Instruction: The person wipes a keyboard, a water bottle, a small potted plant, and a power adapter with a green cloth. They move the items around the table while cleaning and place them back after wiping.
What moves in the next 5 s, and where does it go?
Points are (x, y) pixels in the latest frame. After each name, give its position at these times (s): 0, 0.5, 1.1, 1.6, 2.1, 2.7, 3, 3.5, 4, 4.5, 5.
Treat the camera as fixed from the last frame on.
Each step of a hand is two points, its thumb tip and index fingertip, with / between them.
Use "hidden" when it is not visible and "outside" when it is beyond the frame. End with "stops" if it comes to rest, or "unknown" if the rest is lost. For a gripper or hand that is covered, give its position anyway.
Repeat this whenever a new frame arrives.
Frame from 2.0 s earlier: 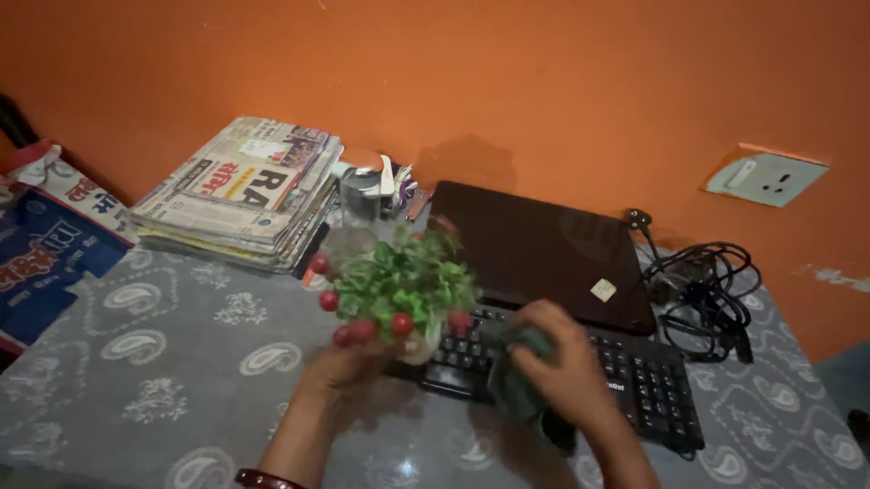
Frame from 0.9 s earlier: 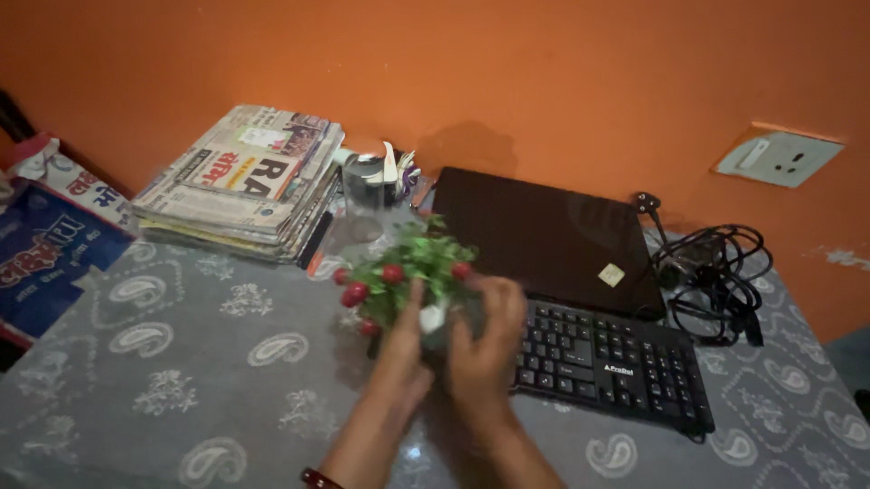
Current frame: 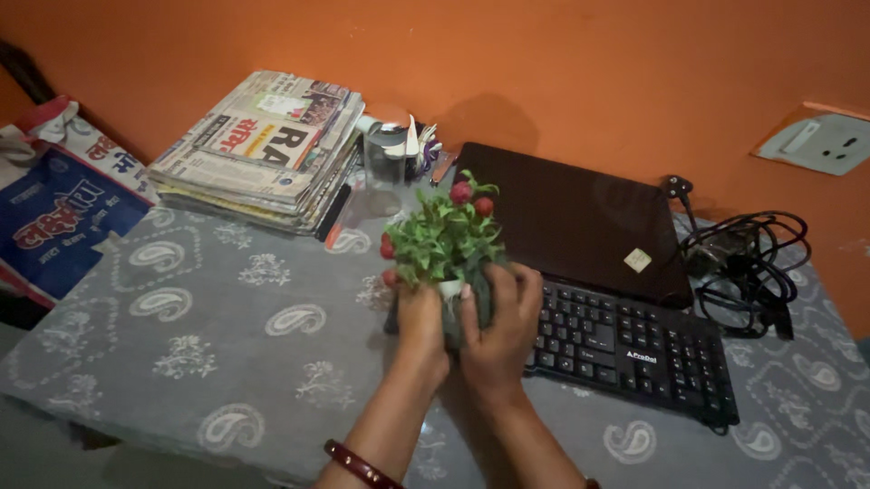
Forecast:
small potted plant with red berries: (440, 247) (473, 264) (466, 282) (572, 270) (556, 269) (515, 241) (470, 250) (433, 244) (463, 257) (427, 247) (442, 257)
green cloth: (470, 299) (481, 351) (473, 372) (552, 356) (544, 372) (521, 348) (588, 306) (435, 323) (553, 305) (515, 360) (536, 317)
left hand: (426, 265)/(440, 257) (411, 261)/(456, 246) (411, 271)/(432, 261) (541, 338)/(530, 272) (545, 340)/(531, 280) (523, 309)/(498, 253) (493, 310)/(452, 249) (415, 271)/(402, 245) (456, 290)/(427, 231) (430, 281)/(389, 234) (423, 297)/(390, 231)
right hand: (470, 290)/(490, 268) (514, 263)/(494, 253) (501, 293)/(476, 290) (595, 276)/(571, 264) (569, 299)/(552, 290) (536, 300)/(518, 301) (649, 277)/(644, 263) (433, 340)/(440, 304) (585, 267)/(595, 251) (521, 344)/(529, 309) (558, 273)/(557, 269)

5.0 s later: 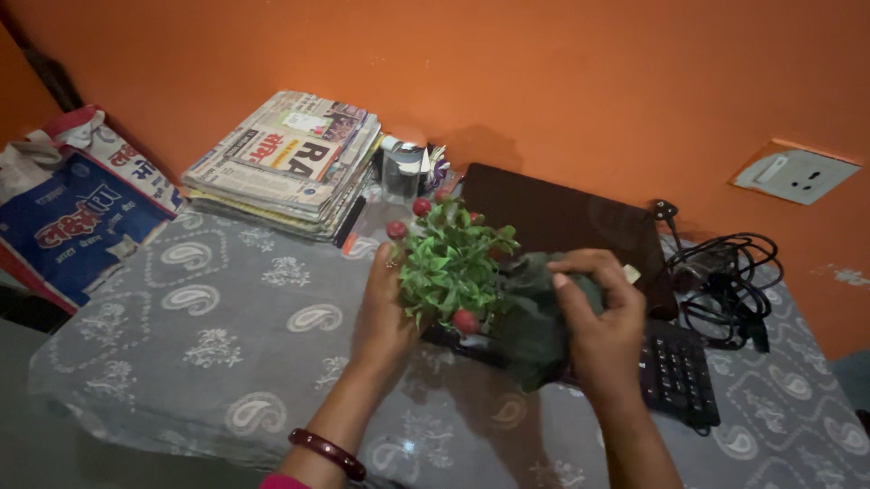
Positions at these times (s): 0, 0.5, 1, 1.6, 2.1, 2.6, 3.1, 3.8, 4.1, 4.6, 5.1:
small potted plant with red berries: (449, 266) (392, 244) (282, 235) (237, 245) (214, 243) stops
green cloth: (538, 318) (477, 311) (426, 315) (362, 319) (397, 317) (528, 338) (591, 349) (687, 299) (674, 297) (788, 295) outside
black power adapter with cables: (710, 272) (710, 272) (710, 272) (710, 272) (710, 272) (710, 272) (710, 272) (726, 257) (720, 257) (794, 201) outside
left hand: (436, 299)/(409, 237) (412, 288)/(362, 247) (288, 261)/(255, 242) (232, 269)/(194, 260) (216, 247)/(91, 251) (470, 332)/(449, 278) (484, 332)/(466, 280) (556, 313)/(552, 279) (557, 312)/(553, 284) (560, 311)/(560, 279) (597, 315)/(556, 237)
right hand: (559, 280)/(558, 276) (475, 288)/(486, 277) (432, 275)/(446, 268) (360, 285)/(372, 273) (398, 279)/(411, 269) (538, 320)/(549, 297) (590, 340)/(622, 320) (690, 257)/(714, 271) (679, 259)/(711, 277) (822, 234)/(812, 255) outside

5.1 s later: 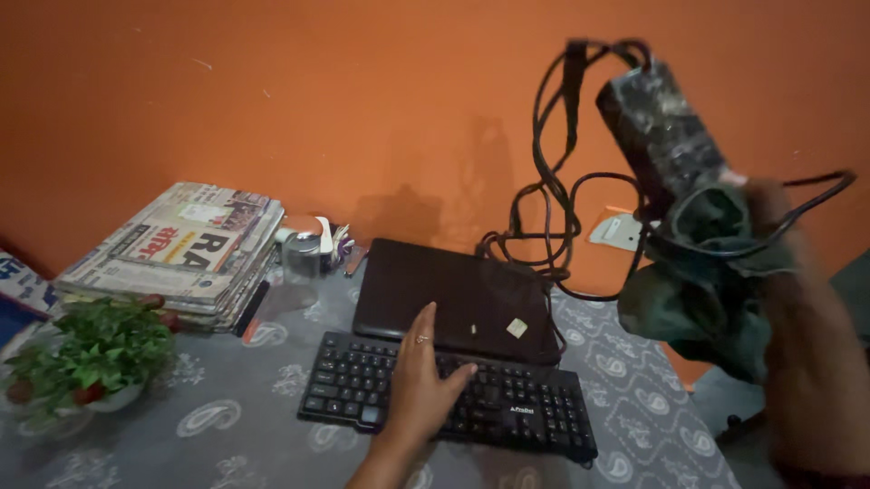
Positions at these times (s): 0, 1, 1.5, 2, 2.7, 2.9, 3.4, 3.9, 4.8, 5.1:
green cloth: (700, 283) (469, 317) (482, 322) (551, 403) (544, 337) (524, 374) (414, 402) (452, 392) (436, 420) (446, 411)
black power adapter with cables: (661, 136) (443, 251) (451, 270) (475, 282) (466, 282) (462, 281) (467, 287) (474, 293) stops
left hand: (472, 366)/(428, 301) (424, 342)/(407, 314) (418, 344)/(411, 320) (421, 350)/(420, 333) (422, 357)/(420, 340) (420, 356)/(417, 340) (400, 339)/(400, 332) (372, 352)/(379, 329) (406, 355)/(412, 344) (424, 358)/(415, 332)
right hand: (734, 174)/(702, 194) (471, 264)/(456, 280) (499, 295)/(489, 290) (545, 382)/(542, 369) (522, 289)/(528, 288) (496, 335)/(493, 332) (424, 360)/(430, 355) (488, 351)/(485, 358) (452, 373)/(463, 344) (468, 364)/(470, 360)

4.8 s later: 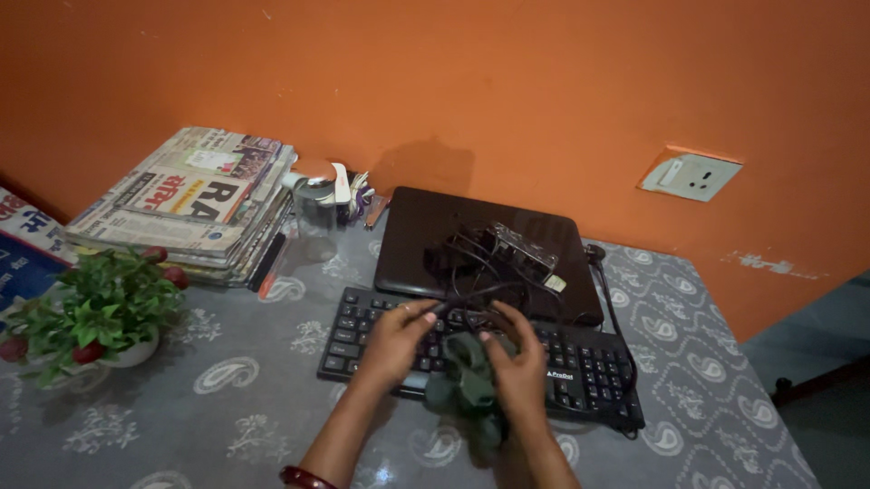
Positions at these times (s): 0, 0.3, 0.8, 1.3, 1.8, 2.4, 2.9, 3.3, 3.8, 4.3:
green cloth: (465, 383) (476, 375) (499, 377) (524, 364) (558, 363) (485, 366) (472, 357) (339, 370) (451, 327) (385, 338)
black power adapter with cables: (521, 253) (520, 249) (526, 250) (525, 254) (526, 254) (519, 249) (509, 253) (505, 250) (501, 258) (511, 250)
left hand: (432, 315)/(438, 303) (454, 320)/(444, 291) (499, 330)/(492, 314) (441, 312)/(429, 315) (443, 307)/(434, 305) (472, 332)/(480, 331) (362, 295)/(378, 276) (338, 295)/(391, 275) (428, 320)/(448, 305) (389, 319)/(398, 294)
right hand: (482, 335)/(494, 305) (499, 325)/(502, 322) (510, 329)/(511, 323) (566, 325)/(563, 317) (580, 312)/(566, 305) (490, 322)/(503, 319) (524, 297)/(502, 285) (356, 364)/(354, 333) (483, 309)/(490, 286) (412, 366)/(399, 310)

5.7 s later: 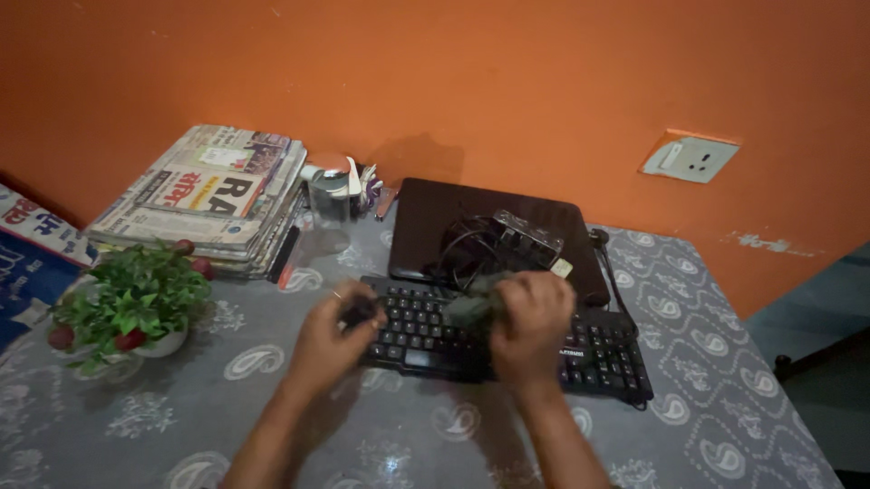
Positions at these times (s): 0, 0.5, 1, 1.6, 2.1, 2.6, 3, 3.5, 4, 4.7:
green cloth: (478, 307) (419, 330) (432, 320) (478, 297) (470, 309) (469, 319) (480, 327) (441, 326) (458, 315) (441, 315)
left hand: (377, 319)/(375, 298) (416, 323)/(413, 307) (421, 313)/(423, 301) (461, 300)/(462, 292) (427, 304)/(434, 273) (458, 307)/(444, 299) (474, 335)/(471, 311) (435, 326)/(437, 313) (444, 322)/(451, 305) (430, 321)/(434, 316)
right hand: (509, 312)/(501, 285) (435, 326)/(432, 305) (440, 317)/(436, 290) (481, 293)/(481, 283) (496, 306)/(486, 284) (490, 306)/(492, 266) (506, 290)/(524, 276) (453, 339)/(445, 284) (455, 310)/(462, 276) (448, 314)/(454, 281)

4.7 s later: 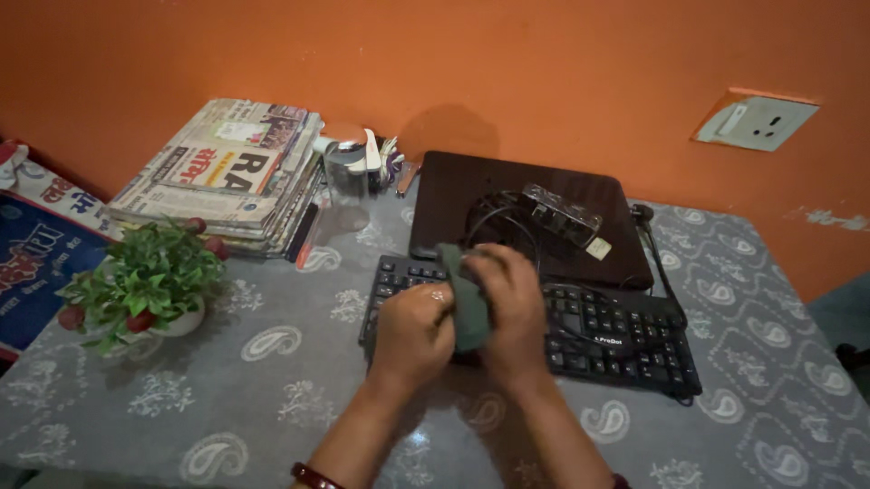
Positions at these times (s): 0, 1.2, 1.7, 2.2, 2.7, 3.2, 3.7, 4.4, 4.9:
green cloth: (466, 299) (481, 288) (482, 282) (544, 270) (542, 288) (467, 286) (488, 299) (467, 293) (475, 300)
left hand: (454, 304)/(459, 299) (455, 295)/(461, 239) (466, 296)/(455, 262) (436, 275)/(421, 259) (498, 327)/(490, 307) (455, 298)/(441, 273) (462, 299)/(460, 283) (447, 287)/(444, 278) (460, 295)/(460, 282)
right hand: (474, 298)/(480, 261) (491, 294)/(487, 258) (521, 287)/(507, 258) (568, 275)/(581, 238) (576, 294)/(574, 274) (491, 305)/(479, 285) (484, 315)/(479, 286) (478, 305)/(476, 269) (484, 312)/(481, 276)

